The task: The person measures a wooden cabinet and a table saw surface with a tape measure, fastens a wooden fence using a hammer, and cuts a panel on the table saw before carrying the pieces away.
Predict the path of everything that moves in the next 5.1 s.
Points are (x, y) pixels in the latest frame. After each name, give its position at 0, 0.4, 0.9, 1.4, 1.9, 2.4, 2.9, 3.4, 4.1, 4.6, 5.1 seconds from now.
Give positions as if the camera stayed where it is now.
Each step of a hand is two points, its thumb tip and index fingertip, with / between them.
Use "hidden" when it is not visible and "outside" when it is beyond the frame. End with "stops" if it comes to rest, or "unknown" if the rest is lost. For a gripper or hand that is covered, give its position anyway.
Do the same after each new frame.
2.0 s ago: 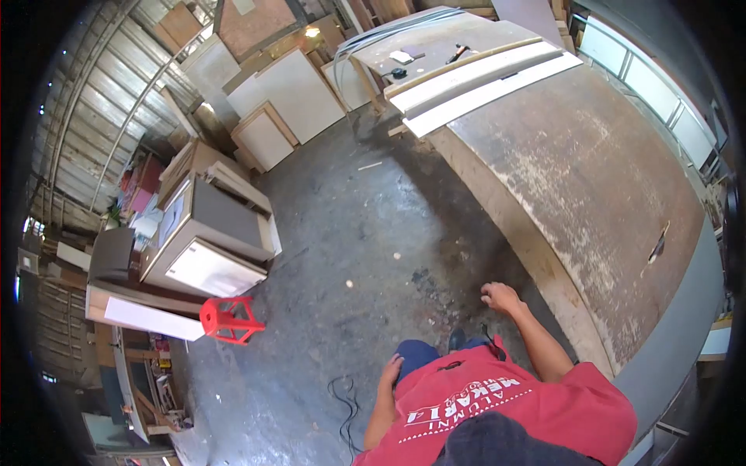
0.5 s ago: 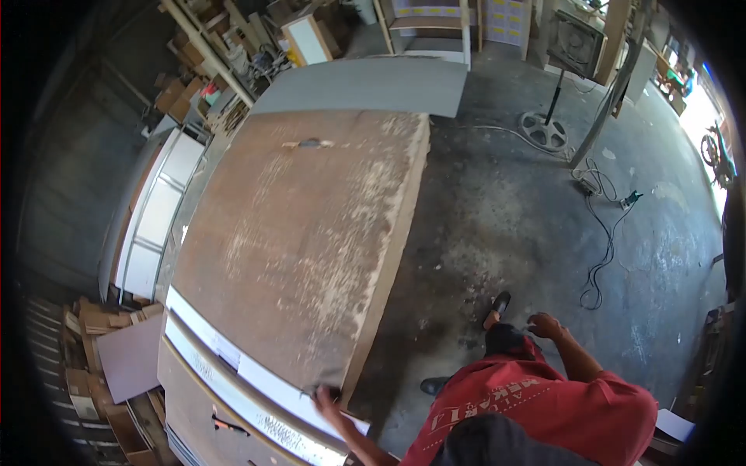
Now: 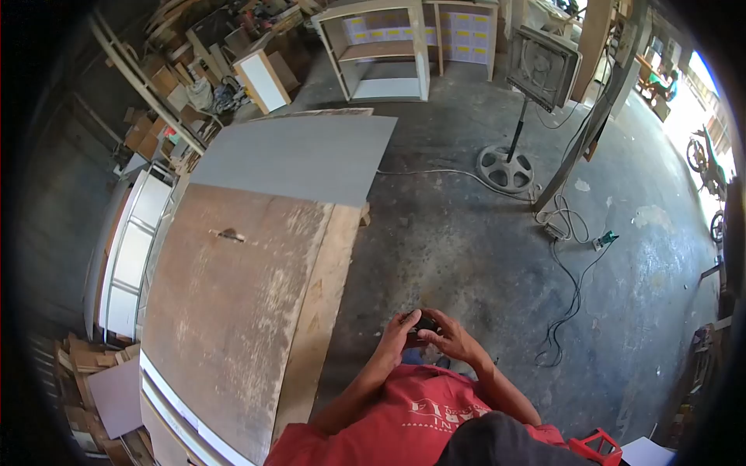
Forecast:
black tape measure with yellow blade: (424, 324) (442, 155) (438, 70) (419, 13) outside outside outside outside stops
left hand: (416, 310)/(423, 313) (439, 175)/(441, 186) (439, 94)/(441, 96) (362, 45)/(358, 44) (334, 19)/(328, 22) (362, 5)/(358, 3) (364, 7)/(362, 5) (371, 7)/(366, 6) (384, 7)/(377, 10) stops
right hand: (422, 333)/(423, 311) (447, 172)/(443, 175) (439, 83)/(440, 83) (435, 38)/(432, 35) (438, 12)/(435, 10) outside outside (426, 1)/outside stops

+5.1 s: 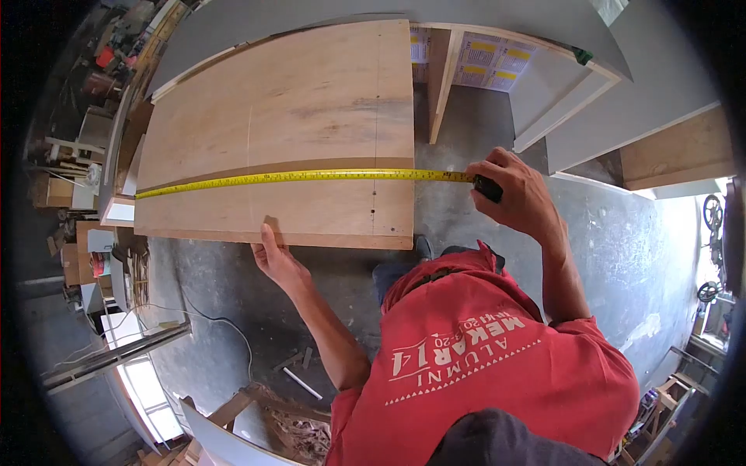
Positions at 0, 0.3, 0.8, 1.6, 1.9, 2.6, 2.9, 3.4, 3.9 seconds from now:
black tape measure with yellow blade: (487, 188) (487, 187) (488, 187) (478, 178) (409, 247) outside outside outside outside
left hand: (264, 228)/(258, 223) (264, 227)/(259, 224) (264, 228)/(257, 222) (273, 234)/(271, 225) (338, 318)/(321, 312) (459, 463)/(459, 461) (470, 462)/(470, 459) outside outside
right hand: (482, 193)/(475, 174) (482, 192)/(475, 173) (481, 193)/(475, 173) (465, 190)/(459, 176) (400, 263)/(387, 249) outside outside outside outside

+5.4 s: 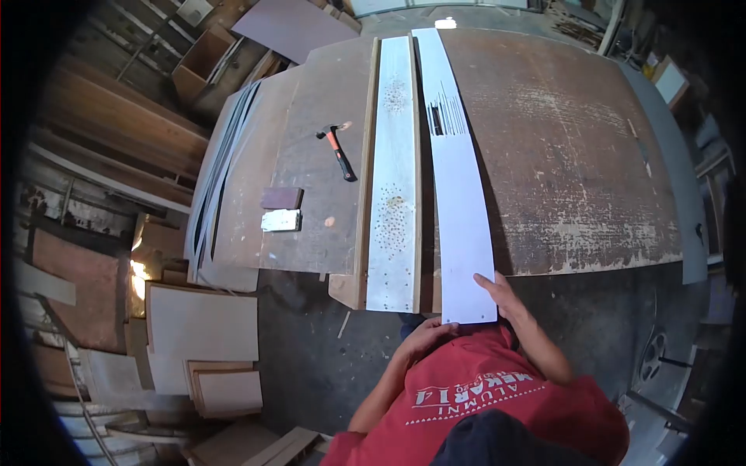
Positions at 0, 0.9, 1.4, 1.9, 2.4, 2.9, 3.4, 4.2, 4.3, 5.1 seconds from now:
claw hammer with orange and black handle: (337, 150) (327, 147) (302, 160) (302, 160) (302, 160) (302, 160) (302, 160) (309, 140) (334, 140) (503, 241)
long white panel strip with saw slots: (456, 163) (379, 174) (353, 174) (331, 158) stops
T-shaped wooden saw fence with white face: (395, 169) (395, 169) (395, 169) (382, 173) (399, 174) (388, 170) (431, 165) (421, 153) (421, 153) (437, 161)
left hand: (454, 322)/(459, 325) (333, 186)/(335, 168) (292, 226)/(287, 213) (321, 311)/(327, 308) (351, 290)/(356, 292) (350, 290)/(361, 289) (342, 233)/(346, 232) (313, 160)/(315, 155) (339, 174)/(339, 162) (445, 227)/(433, 203)
right hand: (473, 277)/(469, 275) (366, 305)/(379, 292) (322, 278)/(333, 269) (354, 268)/(368, 253) (456, 275)/(455, 278) (460, 271)/(464, 276) (499, 284)/(512, 301) (438, 258)/(455, 235) (455, 229)/(462, 208) (503, 232)/(491, 229)

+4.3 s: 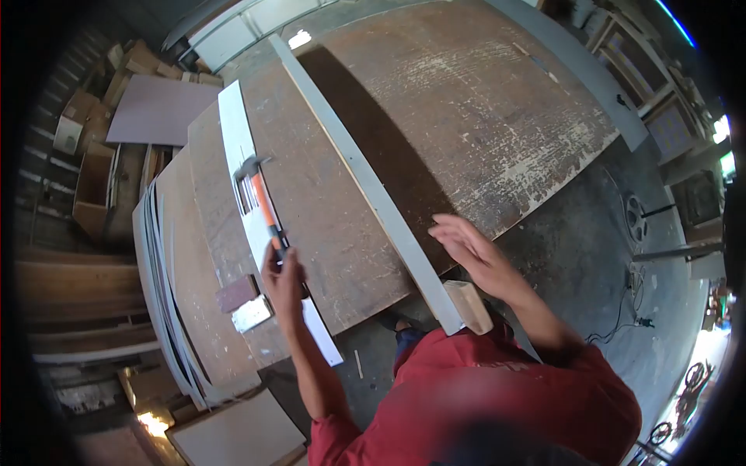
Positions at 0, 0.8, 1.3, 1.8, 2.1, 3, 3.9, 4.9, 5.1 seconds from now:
claw hammer with orange and black handle: (268, 216) (477, 221) (435, 205) (408, 162) (353, 93) (381, 122) (607, 209) (589, 148) (553, 166)
T-shaped wooden saw fence with white face: (364, 181) (378, 180) (376, 169) (360, 140) (345, 130) (341, 131) (517, 140) (499, 122) (488, 108)
left hand: (293, 249)/(285, 235) (420, 240)/(395, 223) (419, 242)/(397, 229) (418, 240)/(377, 225) (419, 249)/(376, 238) (417, 257)/(383, 245) (553, 190)/(532, 165) (550, 172)/(533, 151) (538, 166)/(528, 153)
right hand: (450, 244)/(441, 219) (477, 214)/(464, 217) (432, 196)/(426, 207) (405, 148)/(399, 161) (351, 81)/(346, 89) (374, 115)/(379, 122) (612, 216)/(612, 217) (601, 150)/(598, 150) (572, 172)/(567, 166)

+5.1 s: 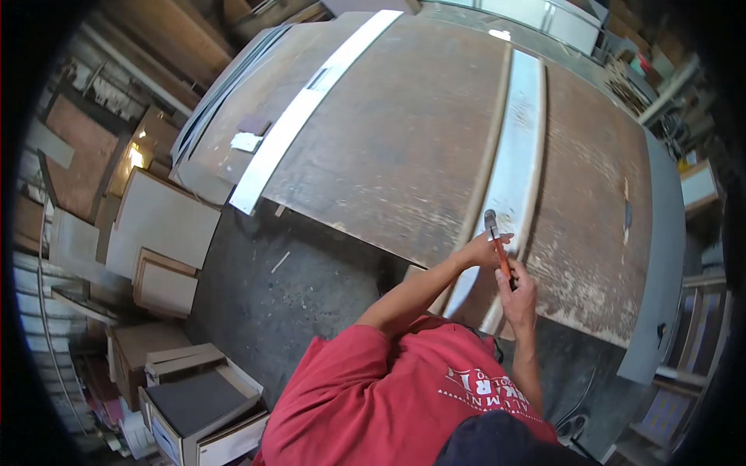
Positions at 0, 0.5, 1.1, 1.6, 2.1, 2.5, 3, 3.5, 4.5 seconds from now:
black tape measure with yellow blade: (661, 330) (661, 330) (661, 330) (661, 330) (661, 330) (661, 330) (661, 329) (645, 304) (652, 255)
claw hammer with orange and black handle: (501, 254) (401, 188) stops
long white panel strip with saw slots: (301, 107) (307, 102) (317, 82) stops
T-shaped wooden saw fence with white face: (514, 169) (503, 161) (504, 191) (521, 208) (499, 174) (499, 170) (566, 174) (566, 174) (540, 152)
left hand: (504, 255)/(510, 237) (248, 212)/(245, 209) (404, 236)/(412, 229) (449, 304)/(440, 281) (428, 277)/(440, 275) (450, 267)/(432, 264) (600, 276)/(590, 264) (649, 294)/(647, 286) (554, 181)/(553, 166)
right hand: (501, 270)/(505, 261) (400, 201)/(404, 186) (512, 337)/(502, 342) (513, 336)/(503, 335) (573, 372)/(567, 367) (636, 353)/(643, 350) (661, 331)/(666, 320) (652, 304)/(655, 293) (653, 257)/(653, 247)

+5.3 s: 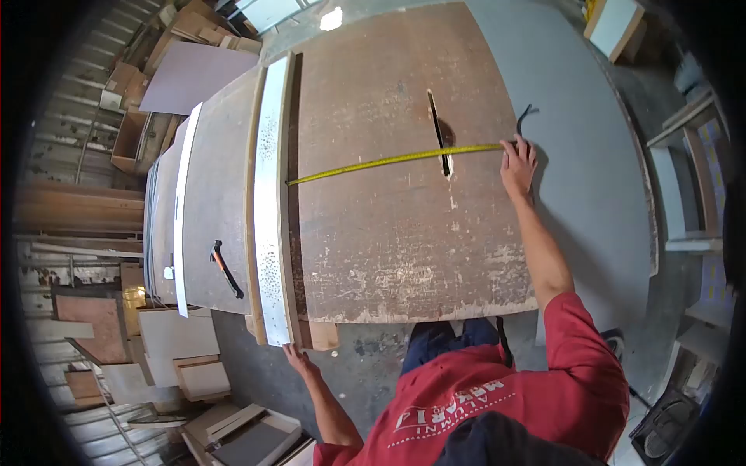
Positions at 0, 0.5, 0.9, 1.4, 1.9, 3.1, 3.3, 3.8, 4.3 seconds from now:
black tape measure with yellow blade: (514, 146) (512, 147) (492, 154) (467, 186) (469, 184) (481, 150) (477, 151) stops
T-shaped wooden saw fence with white face: (272, 198) (264, 202) (255, 213) (232, 216) (227, 204) stops
left hand: (292, 344)/(286, 339) (277, 338)/(286, 326) (265, 334)/(270, 321) (237, 329)/(244, 320) (290, 251)/(282, 238) (332, 175)/(320, 163) (331, 178)/(320, 164) (235, 322)/(229, 322) (238, 330)/(237, 325)
right hand: (508, 155)/(504, 142) (506, 155)/(502, 143) (488, 163)/(482, 151) (462, 193)/(459, 180) (464, 195)/(462, 182) (479, 159)/(473, 145) (475, 160)/(469, 146) (472, 160)/(468, 147) (469, 159)/(465, 148)

